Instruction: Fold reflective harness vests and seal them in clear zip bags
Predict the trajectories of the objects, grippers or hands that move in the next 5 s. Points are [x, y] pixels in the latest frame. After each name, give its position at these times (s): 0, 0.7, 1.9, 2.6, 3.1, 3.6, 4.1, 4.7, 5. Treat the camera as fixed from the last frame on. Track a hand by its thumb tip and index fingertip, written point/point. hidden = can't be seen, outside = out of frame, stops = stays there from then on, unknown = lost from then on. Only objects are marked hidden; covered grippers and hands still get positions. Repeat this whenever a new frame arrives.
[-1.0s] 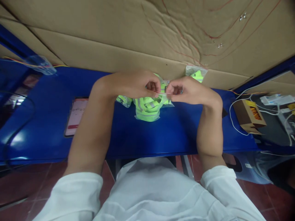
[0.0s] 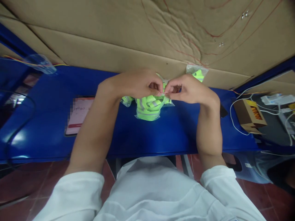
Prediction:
clear zip bag with neon reflective vest: [149, 107] [152, 106] [143, 106] [150, 105] [151, 108] [152, 113] [151, 115] [148, 114] [147, 114]
left hand: [160, 94]/[158, 95] [158, 93]/[157, 94] [141, 90]/[146, 93] [140, 94]/[149, 98] [144, 95]/[151, 98] [148, 104]/[152, 105] [146, 105]/[144, 107] [142, 104]/[138, 109] [146, 106]/[145, 107]
right hand: [166, 97]/[167, 97] [166, 95]/[165, 97] [155, 96]/[159, 99] [159, 98]/[160, 101] [159, 102]/[160, 103] [157, 109]/[158, 109] [155, 111]/[156, 110] [155, 107]/[155, 110] [150, 109]/[150, 109]

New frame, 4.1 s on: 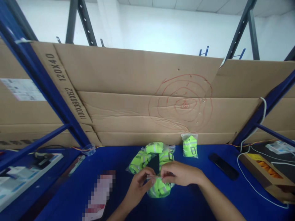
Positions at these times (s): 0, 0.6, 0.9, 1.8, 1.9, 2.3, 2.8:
clear zip bag with neon reflective vest: [159, 188] [157, 187] [157, 187] [153, 178] [153, 180] [164, 186] [160, 196]
left hand: [155, 178]/[154, 179] [152, 177]/[149, 182] [155, 180]/[155, 180] [149, 174]/[150, 175] [149, 174]/[149, 176] [159, 190]/[163, 185] [160, 183]/[162, 181]
right hand: [163, 182]/[163, 181] [162, 179]/[163, 182] [158, 181]/[158, 181] [162, 171]/[164, 173] [165, 172]/[165, 173] [178, 185]/[175, 185] [173, 185]/[173, 184]

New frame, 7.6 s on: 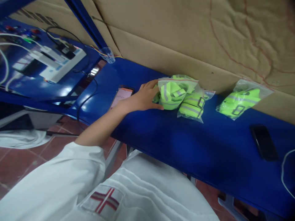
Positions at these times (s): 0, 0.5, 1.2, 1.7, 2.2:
clear zip bag with neon reflective vest: [157, 98] [160, 91] [174, 110] [187, 118] [182, 115]
left hand: [162, 109]/[166, 88] [158, 100]/[164, 87] [164, 126]/[168, 106] [175, 124]/[184, 121] [176, 134]/[187, 132]

